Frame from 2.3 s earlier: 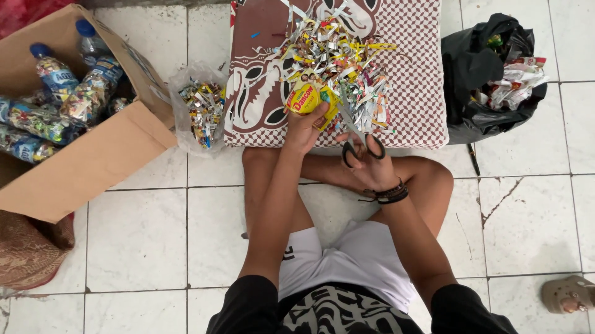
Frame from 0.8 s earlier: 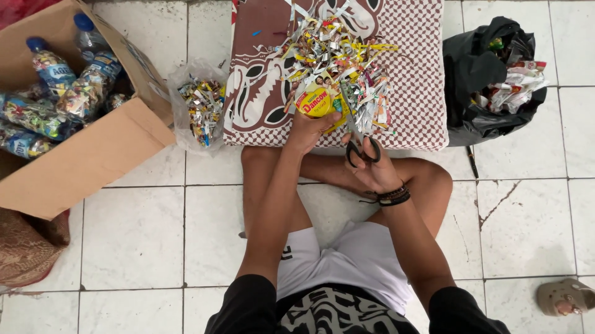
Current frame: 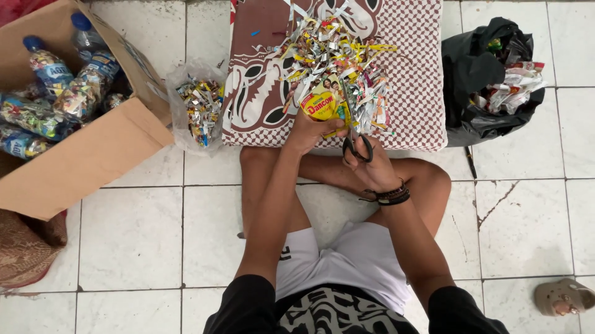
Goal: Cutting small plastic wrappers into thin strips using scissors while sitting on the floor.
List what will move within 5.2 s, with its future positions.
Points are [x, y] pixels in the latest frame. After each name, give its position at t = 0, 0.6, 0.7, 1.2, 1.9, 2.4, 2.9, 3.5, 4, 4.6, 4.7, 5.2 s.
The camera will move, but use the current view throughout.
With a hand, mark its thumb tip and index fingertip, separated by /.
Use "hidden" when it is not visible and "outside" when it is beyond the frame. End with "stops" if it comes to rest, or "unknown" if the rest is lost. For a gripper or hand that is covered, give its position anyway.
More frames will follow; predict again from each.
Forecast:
left hand: [342, 127]/[338, 104] [332, 112]/[328, 99] [332, 112]/[329, 99] [334, 113]/[329, 98] [338, 116]/[332, 101] [339, 118]/[333, 104] [338, 119]/[332, 104] [340, 120]/[333, 105] [336, 114]/[332, 104] [341, 120]/[334, 106] stops
right hand: [357, 134]/[339, 144] [340, 148]/[330, 140] [342, 145]/[329, 138] [346, 144]/[330, 142] [349, 141]/[333, 140] [358, 135]/[337, 137] [361, 130]/[348, 149] [360, 135]/[335, 146] [361, 142]/[332, 138] [354, 137]/[339, 146] [355, 138]/[340, 143] [355, 132]/[350, 156]

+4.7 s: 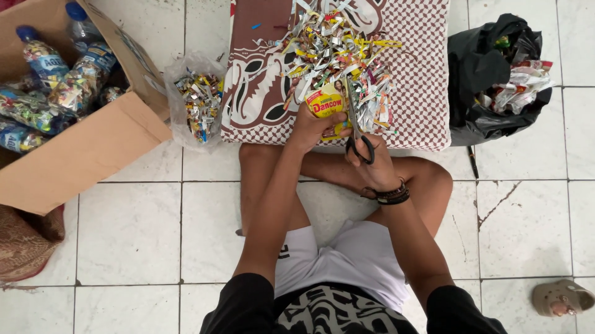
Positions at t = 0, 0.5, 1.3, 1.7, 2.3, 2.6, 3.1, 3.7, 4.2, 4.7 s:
black-handled scissors: [356, 132] [360, 129] [367, 137] [371, 138] [373, 141] [368, 137] [365, 124] stops
left hand: [344, 119]/[337, 103] [345, 117]/[337, 100] [348, 119]/[339, 103] [348, 122]/[339, 103] [346, 121]/[339, 101] [348, 126]/[341, 107] [344, 116]/[339, 103] [340, 106]/[337, 98] [343, 109]/[339, 99] [346, 110]/[339, 102]
right hand: [357, 137]/[342, 142] [358, 131]/[352, 156] [375, 140]/[351, 145] [379, 143]/[355, 142] [379, 149]/[357, 146] [371, 146]/[352, 145] [369, 127]/[349, 134] [372, 125]/[350, 142] [370, 125]/[350, 138] [374, 124]/[354, 137]

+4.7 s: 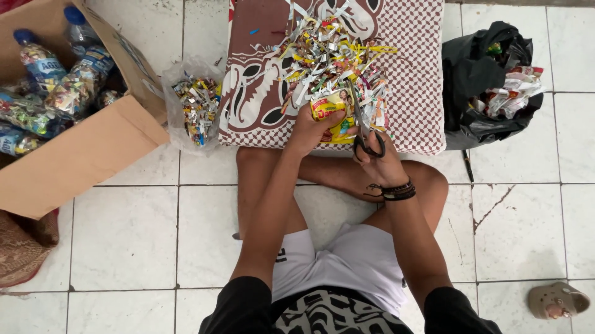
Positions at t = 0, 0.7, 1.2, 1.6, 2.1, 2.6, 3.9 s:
black-handled scissors: [363, 130] [363, 129] [377, 123] [401, 160] [397, 167] [387, 143] [399, 108]
yellow Dancow wrapper: [333, 113] [335, 116] [332, 110] [326, 99] [303, 79] [298, 77] [298, 82]
left hand: [343, 115]/[336, 107] [346, 120]/[339, 110] [334, 108]/[332, 101] [335, 98]/[318, 88] [293, 77]/[280, 65] [338, 98]/[339, 97] [332, 122]/[332, 108]
right hand: [371, 129]/[351, 141] [374, 128]/[350, 133] [381, 127]/[363, 125] [402, 161]/[387, 158] [395, 168]/[381, 166] [389, 144]/[366, 139] [363, 112]/[376, 105]

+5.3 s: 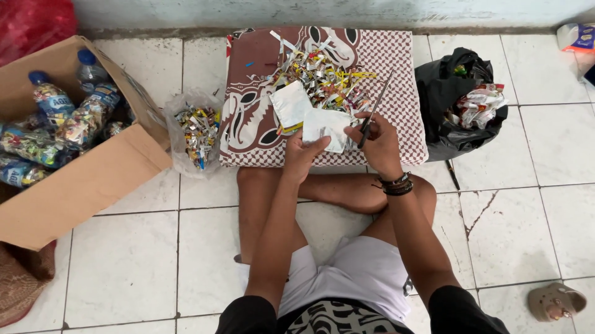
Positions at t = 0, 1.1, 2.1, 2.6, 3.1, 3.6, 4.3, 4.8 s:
black-handled scissors: [371, 115] [347, 168] [348, 172] [344, 173] [346, 170] [348, 164] [349, 163] [354, 156]
left hand: [329, 139]/[321, 127] [327, 129]/[316, 116] [337, 137]/[331, 121] [337, 139]/[335, 121] [341, 141]/[335, 124] stops
right hand: [348, 129]/[356, 117] [337, 176]/[335, 175] [333, 180]/[334, 175] [331, 184]/[335, 183] [343, 174]/[337, 181] [347, 166]/[338, 178] [346, 162]/[341, 179] [348, 154]/[345, 174]

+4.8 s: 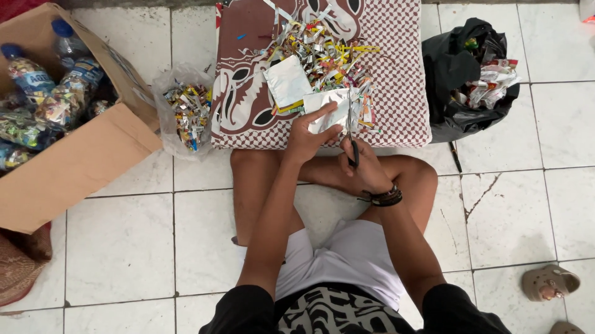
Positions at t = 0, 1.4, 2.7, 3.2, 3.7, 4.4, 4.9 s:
black-handled scissors: [352, 139] [361, 130] [349, 153] [352, 153] [353, 151] [349, 144] [349, 137]
right hand: [347, 137]/[343, 158] [354, 128]/[355, 151] [340, 157]/[345, 171] [341, 155]/[346, 170] [344, 154]/[346, 174] [341, 143]/[343, 162] [339, 138]/[340, 154]

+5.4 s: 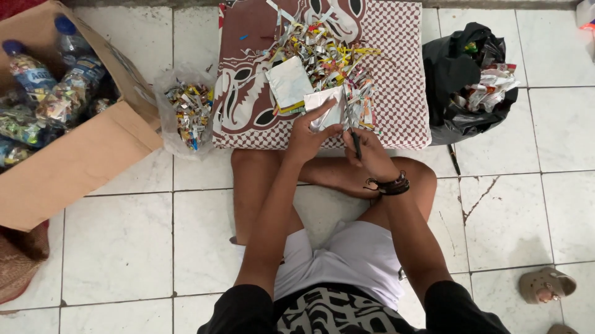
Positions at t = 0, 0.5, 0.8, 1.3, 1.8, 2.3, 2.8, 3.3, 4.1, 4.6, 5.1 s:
black-handled scissors: [353, 131] [357, 127] [356, 140] [353, 152] [351, 152] [353, 152] [354, 150] [353, 149] [353, 153] [359, 143] [362, 154]
left hand: [342, 125]/[333, 99] [341, 126]/[333, 100] [330, 117]/[326, 94] [328, 117]/[325, 95] [326, 116]/[323, 94] [329, 117]/[325, 92] [330, 118]/[324, 92] [329, 115]/[323, 92] [335, 118]/[326, 92] [340, 125]/[332, 97] [336, 120]/[328, 95]
right hand: [344, 131]/[345, 149] [346, 128]/[349, 144] [348, 139]/[350, 160] [341, 155]/[345, 169] [340, 157]/[344, 168] [342, 156]/[345, 169] [345, 153]/[349, 172] [345, 153]/[343, 168] [348, 157]/[343, 169] [354, 145]/[351, 163] [357, 158]/[359, 176]

